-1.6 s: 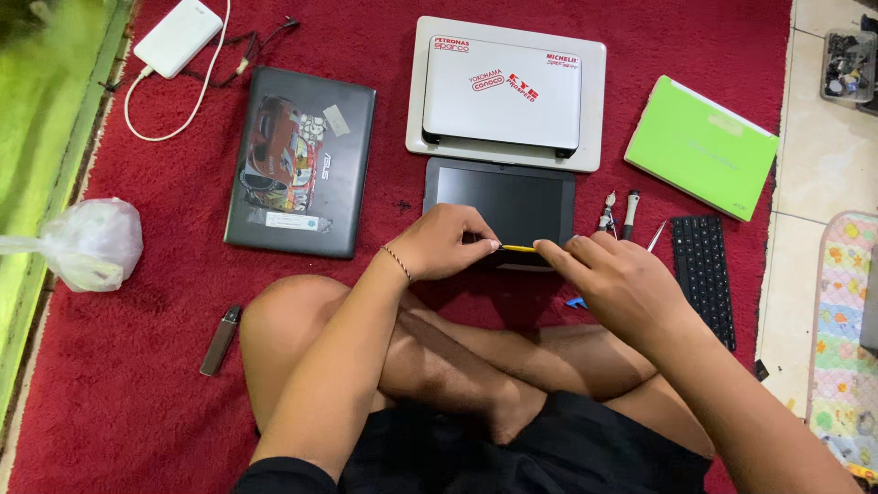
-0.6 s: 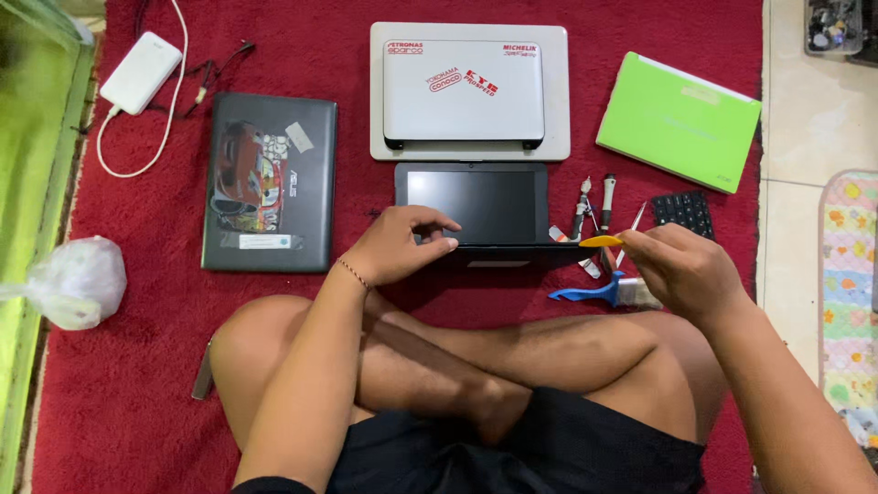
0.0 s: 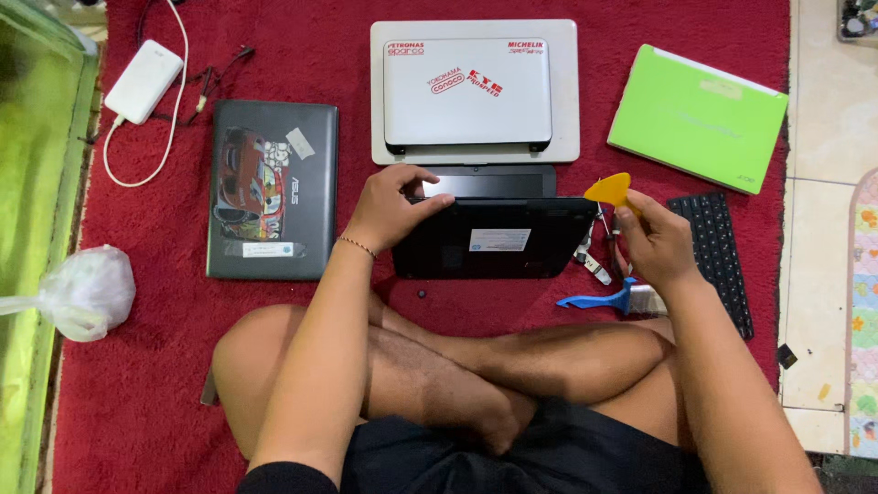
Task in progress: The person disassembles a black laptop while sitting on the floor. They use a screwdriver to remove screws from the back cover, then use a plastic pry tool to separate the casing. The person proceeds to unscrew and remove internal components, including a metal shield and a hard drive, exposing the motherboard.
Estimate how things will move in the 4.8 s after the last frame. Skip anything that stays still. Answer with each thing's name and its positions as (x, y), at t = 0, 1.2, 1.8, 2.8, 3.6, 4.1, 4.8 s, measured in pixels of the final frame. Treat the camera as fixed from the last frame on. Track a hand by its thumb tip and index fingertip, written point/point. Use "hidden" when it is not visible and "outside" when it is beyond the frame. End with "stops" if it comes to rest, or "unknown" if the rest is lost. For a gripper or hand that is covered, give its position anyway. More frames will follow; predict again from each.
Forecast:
laptop bottom cover: (491, 242) (486, 241) (486, 243) (483, 235) (464, 250) (471, 237) (475, 241)
yellow plastic pry tool: (613, 192) (569, 186) (613, 196) (589, 251) (533, 160) (590, 243) (565, 241)
left hand: (448, 202)/(437, 185) (507, 221)/(496, 193) (505, 228)/(497, 198) (498, 217)/(492, 190) (506, 237)/(494, 198) (495, 213)/(482, 182) (436, 243)/(412, 219)
right hand: (621, 213)/(618, 199) (583, 192)/(582, 181) (605, 211)/(610, 207) (582, 261)/(586, 253) (538, 171)/(549, 167) (582, 243)/(590, 250) (538, 259)/(565, 252)

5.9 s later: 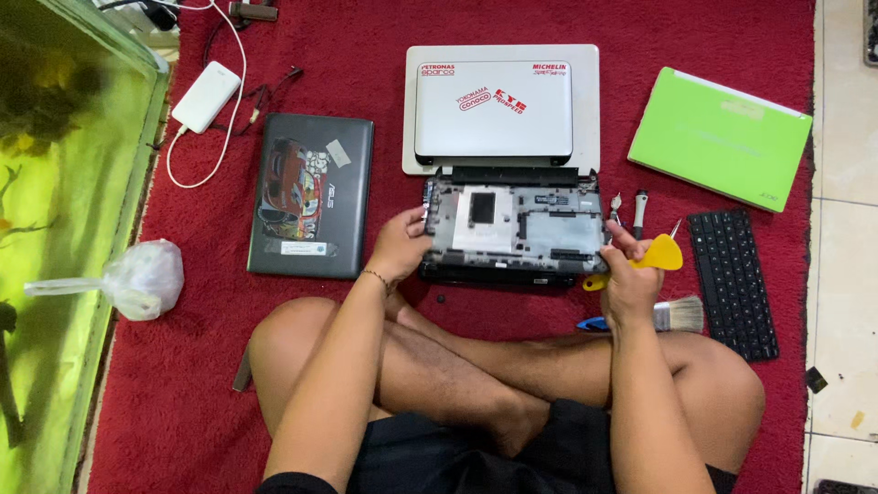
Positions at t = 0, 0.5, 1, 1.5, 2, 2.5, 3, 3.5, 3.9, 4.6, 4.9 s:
black laptop: (505, 274) (505, 274) (505, 274) (500, 236) (497, 233) (495, 233) (499, 235) (501, 235) (502, 233) (506, 246) (505, 248)
laptop bottom cover: (513, 222) (506, 214) (499, 115) stops
yellow plastic pry tool: (656, 258) (638, 254) (598, 122) (616, 193) (670, 248) (667, 259) stops
silver and black screwdriver: (615, 210) (615, 210) (615, 210) (615, 210) (615, 210) (615, 210) (621, 213) (654, 203) (646, 204) (589, 232) (594, 231)
red-handled screwdriver: (639, 243) (639, 243) (639, 243) (639, 243) (639, 243) (639, 243) (628, 229) (622, 222) (619, 197) stops
left hand: (433, 245)/(428, 207) (423, 239)/(423, 201) (427, 144)/(423, 116) (445, 206)/(426, 181) (444, 255)/(422, 238) (435, 250)/(422, 236) (433, 239)/(422, 232) (444, 230)/(423, 201) (449, 230)/(430, 199) (451, 235)/(433, 199) (445, 236)/(427, 202)
right hand: (605, 246)/(633, 258) (596, 241)/(614, 254) (581, 138)/(583, 120) (608, 206)/(625, 197) (664, 260)/(682, 262) (617, 243)/(640, 240) (628, 232)/(631, 231) (645, 212)/(644, 211) (628, 220)/(629, 213) (574, 242)/(590, 242) (580, 235)/(592, 247)

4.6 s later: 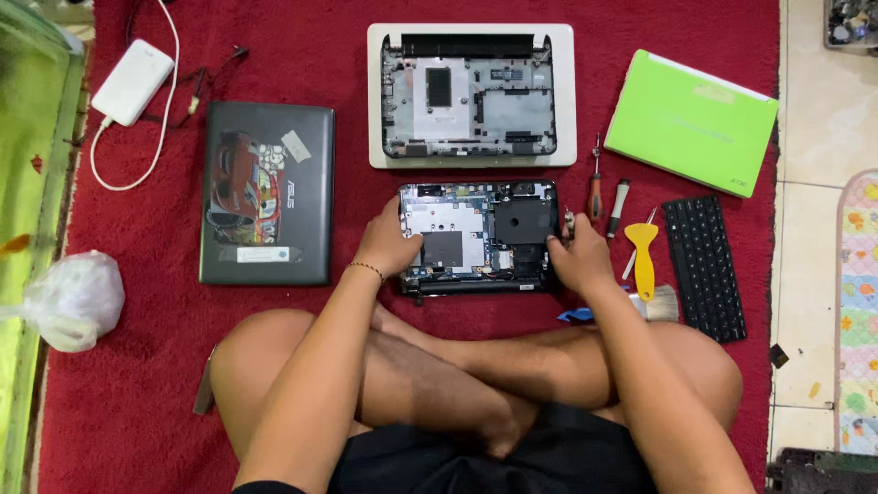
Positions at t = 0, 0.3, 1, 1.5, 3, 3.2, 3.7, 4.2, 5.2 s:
black laptop: (480, 239) (479, 242) (482, 244) (479, 244) (470, 245) (470, 244) (468, 247) stops
silver and black screwdriver: (568, 226) (573, 224) (582, 213) (576, 224) (427, 206) (427, 206) (407, 215) (395, 213) (395, 213)
left hand: (425, 235)/(402, 196) (418, 236)/(396, 199) (402, 227)/(398, 207) (401, 229)/(396, 208) (402, 229)/(395, 205) (400, 228)/(395, 205) (396, 228)/(395, 208) (381, 222)/(386, 207) (369, 221)/(372, 222)
right hand: (551, 234)/(567, 234) (557, 227)/(569, 238) (571, 215)/(581, 214) (564, 240)/(568, 233) (423, 205)/(430, 199) (424, 207)/(430, 200) (395, 215)/(407, 208) (403, 214)/(404, 201) (403, 215)/(402, 192)

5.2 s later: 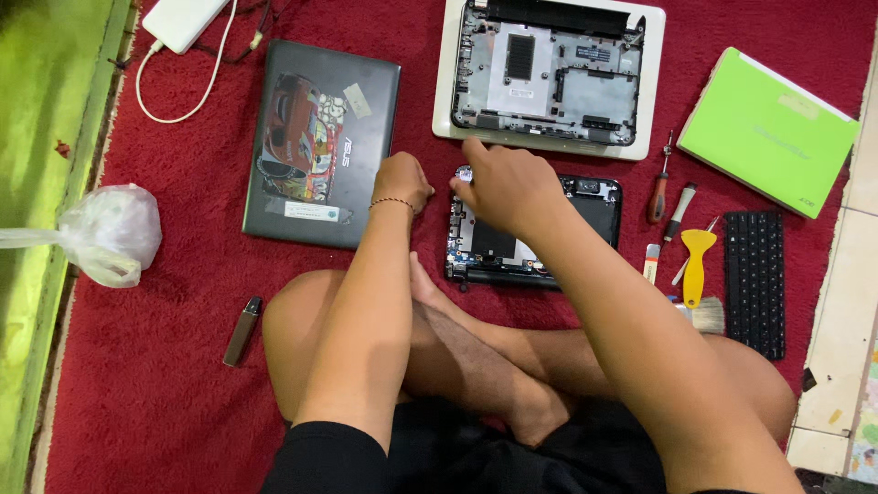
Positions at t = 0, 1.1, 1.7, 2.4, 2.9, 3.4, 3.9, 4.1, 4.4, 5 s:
silver and black screwdriver: (464, 182) (473, 179) (506, 169) (519, 186) (519, 185) (495, 187) (487, 181) (489, 187) (486, 183) (499, 183)
left hand: (423, 188)/(425, 190) (428, 177)/(438, 163) (446, 195)/(450, 197) (423, 208)/(419, 203) (455, 195)/(449, 191) (466, 206)/(474, 190) (471, 202)/(477, 196) stops
right hand: (473, 185)/(474, 162) (479, 184)/(477, 163) (500, 174)/(506, 167) (527, 187)/(533, 179) (525, 186)/(531, 179) (506, 182)/(514, 182) (499, 180)/(493, 159) (493, 183)/(489, 155) (501, 182)/(501, 154) (507, 187)/(504, 161)

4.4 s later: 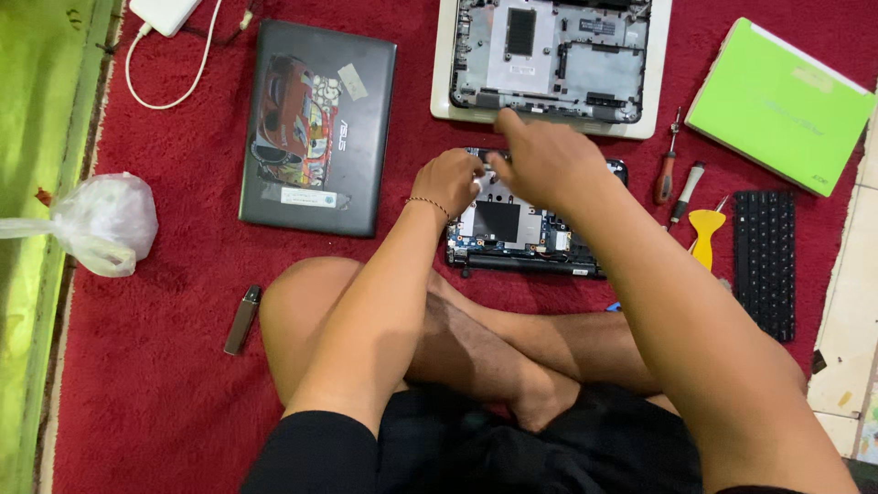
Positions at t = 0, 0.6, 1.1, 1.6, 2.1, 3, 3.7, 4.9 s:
silver and black screwdriver: (488, 166) (502, 165) (518, 162) (523, 167) (530, 165) (552, 188) (523, 194) (524, 190)
left hand: (475, 184)/(481, 179) (479, 187)/(483, 179) (480, 184)/(487, 180) (474, 184)/(480, 169) (484, 183)/(486, 177) (422, 188)/(419, 181) (419, 190)/(416, 182) (483, 194)/(489, 183)
right hand: (504, 165)/(503, 135) (510, 170)/(506, 143) (521, 163)/(527, 156) (529, 171)/(536, 161) (535, 167)/(542, 159) (553, 191)/(565, 182) (533, 191)/(543, 192) (540, 186)/(533, 157)

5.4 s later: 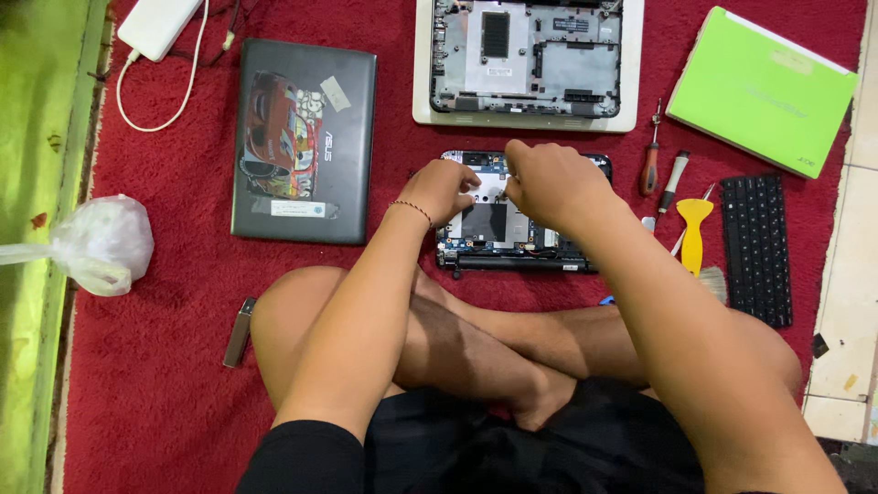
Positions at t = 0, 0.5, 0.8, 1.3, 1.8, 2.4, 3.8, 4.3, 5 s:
silver and black screwdriver: (506, 187) (508, 172) (510, 173) (505, 181) (506, 183) (496, 190) (481, 194) stops
left hand: (471, 200)/(477, 186) (468, 198)/(471, 193) (440, 189)/(436, 191) (421, 187)/(416, 192) (417, 187)/(413, 191) (417, 190)/(414, 191) (445, 197)/(446, 190) (453, 201)/(456, 196) (462, 199)/(470, 193)
right hand: (516, 181)/(521, 169) (509, 168)/(519, 162) (513, 170)/(522, 166) (509, 178)/(517, 173) (509, 179)/(515, 175) (495, 186)/(502, 182) (486, 190)/(481, 160) (488, 191)/(482, 156) (496, 190)/(484, 150)

